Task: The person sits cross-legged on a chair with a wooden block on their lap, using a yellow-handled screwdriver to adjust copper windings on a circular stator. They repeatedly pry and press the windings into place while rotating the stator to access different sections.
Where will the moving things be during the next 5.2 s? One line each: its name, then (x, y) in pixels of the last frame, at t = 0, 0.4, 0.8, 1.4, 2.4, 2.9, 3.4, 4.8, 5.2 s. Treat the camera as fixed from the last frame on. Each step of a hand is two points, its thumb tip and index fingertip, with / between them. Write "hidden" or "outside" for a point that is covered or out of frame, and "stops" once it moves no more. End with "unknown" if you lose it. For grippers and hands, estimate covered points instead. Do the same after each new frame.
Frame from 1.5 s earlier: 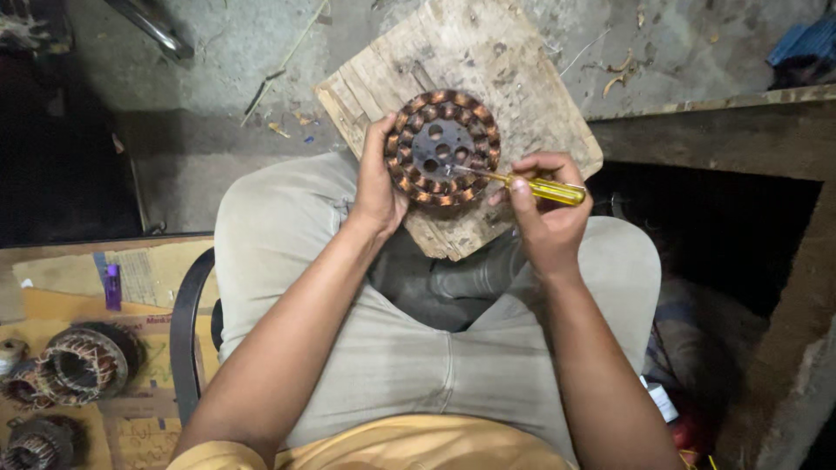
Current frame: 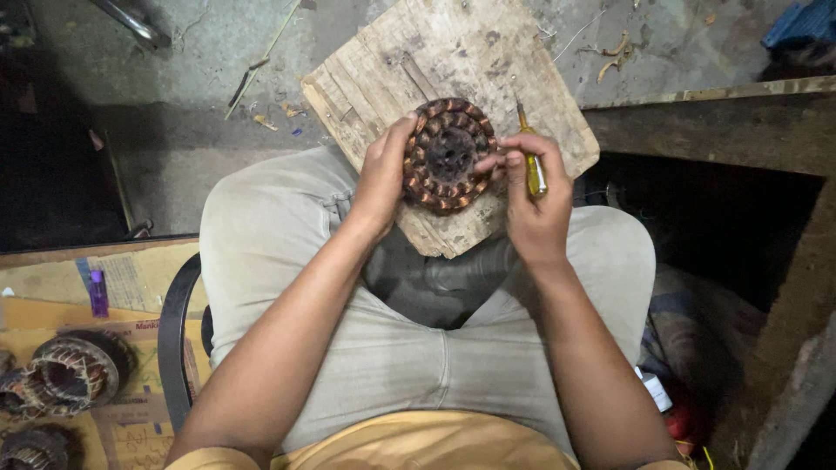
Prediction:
yellow-handled screwdriver: (530, 154) (527, 162) (508, 165) (498, 162) (500, 162) (511, 149) (525, 149) (537, 191) (527, 196)
left hand: (407, 118)/(429, 120) (418, 126)/(419, 106) (429, 170)/(418, 153) (449, 176)/(418, 173) (427, 161)/(410, 140) (418, 183)/(428, 166) (358, 139)/(361, 131) (441, 178)/(438, 164) (436, 166)/(436, 153)
right hand: (508, 150)/(504, 143) (514, 153)/(512, 153) (497, 158)/(503, 157) (487, 154)/(488, 157) (488, 153)/(489, 156) (506, 136)/(501, 144) (516, 138)/(512, 143) (575, 156)/(548, 203) (569, 165)/(522, 173)

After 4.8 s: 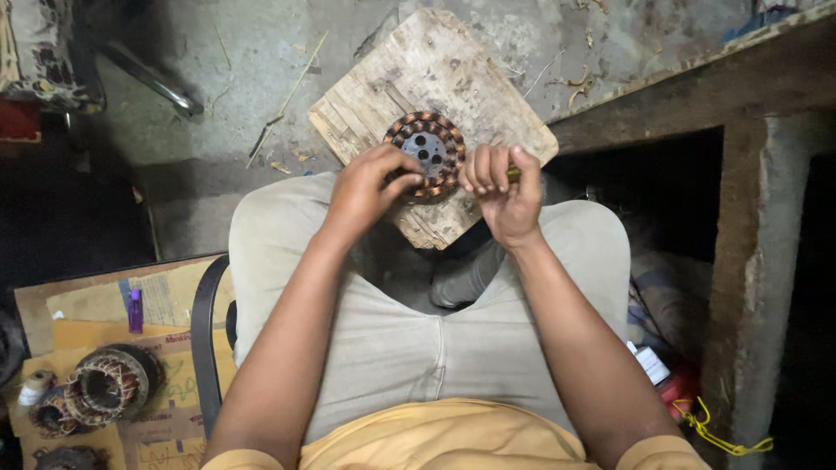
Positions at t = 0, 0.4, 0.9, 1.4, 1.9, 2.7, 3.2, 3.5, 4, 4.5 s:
yellow-handled screwdriver: (494, 176) (485, 178) (458, 162) (457, 161) (424, 157) (450, 161) (464, 163) (466, 166) (450, 170) (438, 175)
left hand: (418, 179)/(415, 168) (413, 168)/(412, 156) (424, 160)/(403, 141) (421, 157)/(396, 140) (416, 156)/(397, 136) (418, 154)/(395, 139) (410, 122)/(391, 112) (294, 97)/(281, 92) (404, 132)/(391, 116) (406, 138)/(393, 123)
right hand: (518, 143)/(505, 187) (513, 149)/(480, 161) (481, 116)/(473, 171) (483, 117)/(469, 168) (443, 129)/(425, 178) (411, 171)/(415, 207) (514, 106)/(500, 157) (524, 104)/(508, 158) (483, 120)/(471, 174) (467, 134)/(458, 186)

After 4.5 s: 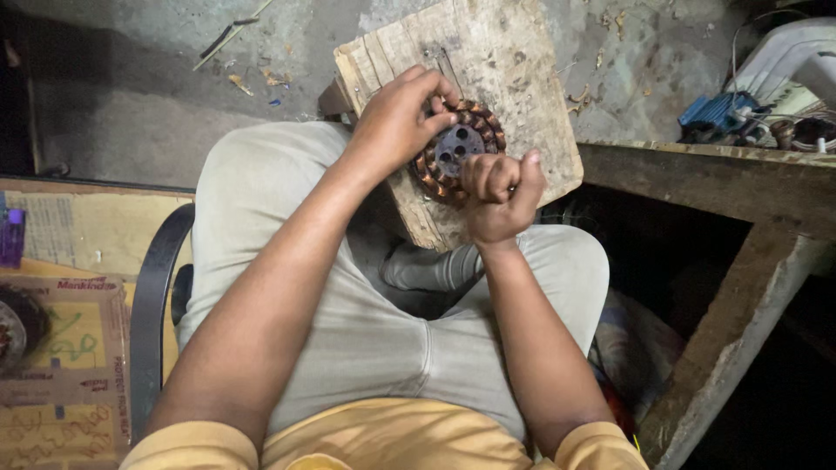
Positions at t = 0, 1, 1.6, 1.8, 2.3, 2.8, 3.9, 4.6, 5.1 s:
yellow-handled screwdriver: (491, 183) (481, 184) (487, 186) (486, 186) (484, 186) (477, 186) (515, 189) (497, 188) (457, 203)
right hand: (542, 155)/(505, 199) (528, 161)/(500, 206) (542, 157)/(507, 202) (541, 158)/(506, 204) (536, 158)/(503, 203) (515, 164)/(490, 209) (567, 182)/(523, 205) (558, 162)/(514, 205) (478, 201)/(459, 229)

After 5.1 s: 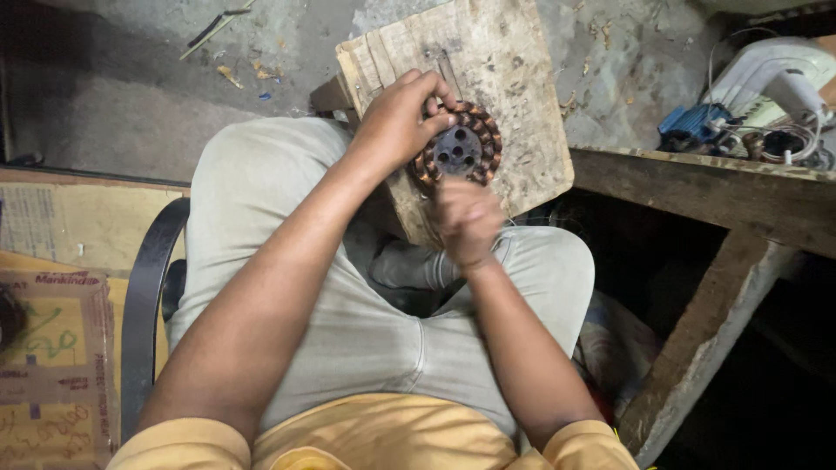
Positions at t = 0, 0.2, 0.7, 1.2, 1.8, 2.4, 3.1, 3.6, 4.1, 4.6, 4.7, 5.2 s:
round stator with copper windings: (456, 150) (456, 153) (458, 154) (458, 152) (454, 149) (453, 151) (450, 157) (465, 167) (458, 148) (458, 134) (458, 129) (455, 138)
yellow-handled screwdriver: (457, 204) (434, 208) (515, 186) (509, 181) (499, 179) (511, 187) (547, 183) (555, 192) (541, 213) (513, 216) (511, 207) (537, 183)
left hand: (448, 124)/(445, 104) (450, 127)/(446, 107) (450, 126)/(447, 106) (454, 125)/(447, 105) (453, 119)/(445, 99) (453, 121)/(447, 100) (450, 127)/(442, 107) (440, 174)/(439, 155) (457, 208)/(461, 164) (468, 184)/(466, 164) (470, 179)/(465, 161) (472, 204)/(492, 117)
right hand: (479, 202)/(457, 229) (409, 231)/(418, 243) (585, 170)/(533, 204) (574, 164)/(523, 202) (563, 159)/(513, 196) (569, 174)/(523, 209) (640, 159)/(583, 187) (552, 176)/(570, 155) (551, 204)/(544, 192) (511, 210)/(499, 197) (509, 200)/(496, 186) (571, 176)/(549, 162)

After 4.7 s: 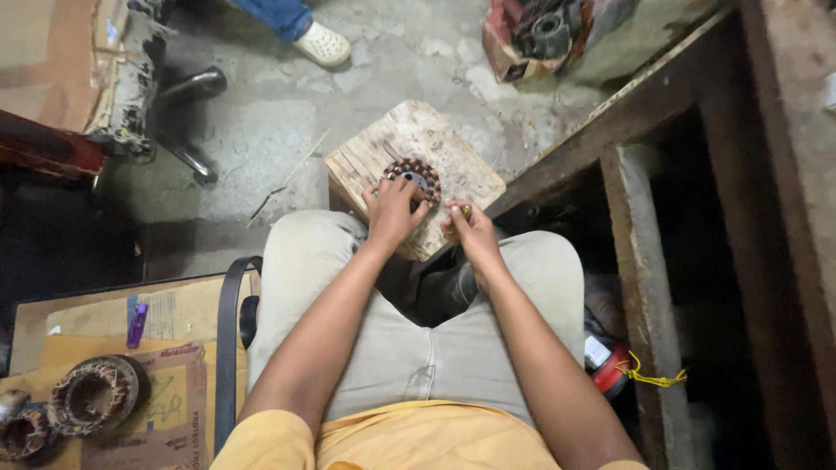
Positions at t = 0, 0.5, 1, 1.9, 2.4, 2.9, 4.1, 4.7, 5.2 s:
round stator with copper windings: (411, 185) (411, 191) (393, 162) (417, 190) (413, 186) stops
yellow-handled screwdriver: (461, 213) (484, 201) (482, 201) (459, 187) (454, 191) (448, 197) (442, 198) (443, 198) (437, 197)
left hand: (426, 206)/(418, 197) (435, 222)/(419, 165) (401, 164)/(388, 144) (395, 172)/(394, 166) (401, 201)/(407, 190) (365, 144)/(369, 154) (407, 196)/(411, 189) stops
right hand: (455, 207)/(446, 205) (501, 185)/(486, 186) (503, 186)/(487, 188) (479, 178)/(463, 184) (466, 182)/(458, 185) (458, 188)/(449, 190) (437, 192)/(441, 190) (439, 191)/(445, 194) (432, 191)/(438, 193)

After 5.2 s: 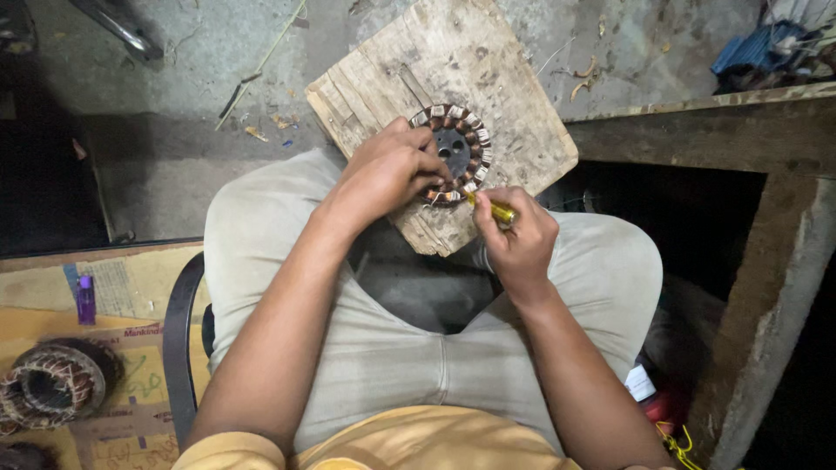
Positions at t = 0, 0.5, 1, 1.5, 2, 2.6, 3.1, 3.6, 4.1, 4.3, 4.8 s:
round stator with copper windings: (444, 154) (446, 153) (447, 152) (447, 152) (445, 152) (448, 143) (449, 136) stops
yellow-handled screwdriver: (485, 204) (482, 205) (481, 203) (483, 203) (458, 216) (507, 168) (542, 176) (511, 279) (500, 222) (500, 213) (533, 186)
left hand: (435, 186)/(448, 174) (435, 186)/(447, 175) (434, 187)/(447, 176) (432, 186)/(447, 175) (433, 186)/(446, 174) (434, 183)/(448, 174) (432, 241)/(449, 211) (424, 338)/(426, 322) (414, 293)/(412, 281) (417, 279)/(413, 269) (426, 228)/(414, 210)
right hand: (478, 193)/(488, 196) (478, 195)/(486, 198) (477, 193)/(485, 198) (480, 193)/(489, 198) (445, 204)/(457, 205) (510, 154)/(496, 164) (546, 165)/(534, 170) (496, 281)/(494, 268) (493, 242)/(486, 228) (493, 225)/(507, 203) (532, 180)/(531, 179)

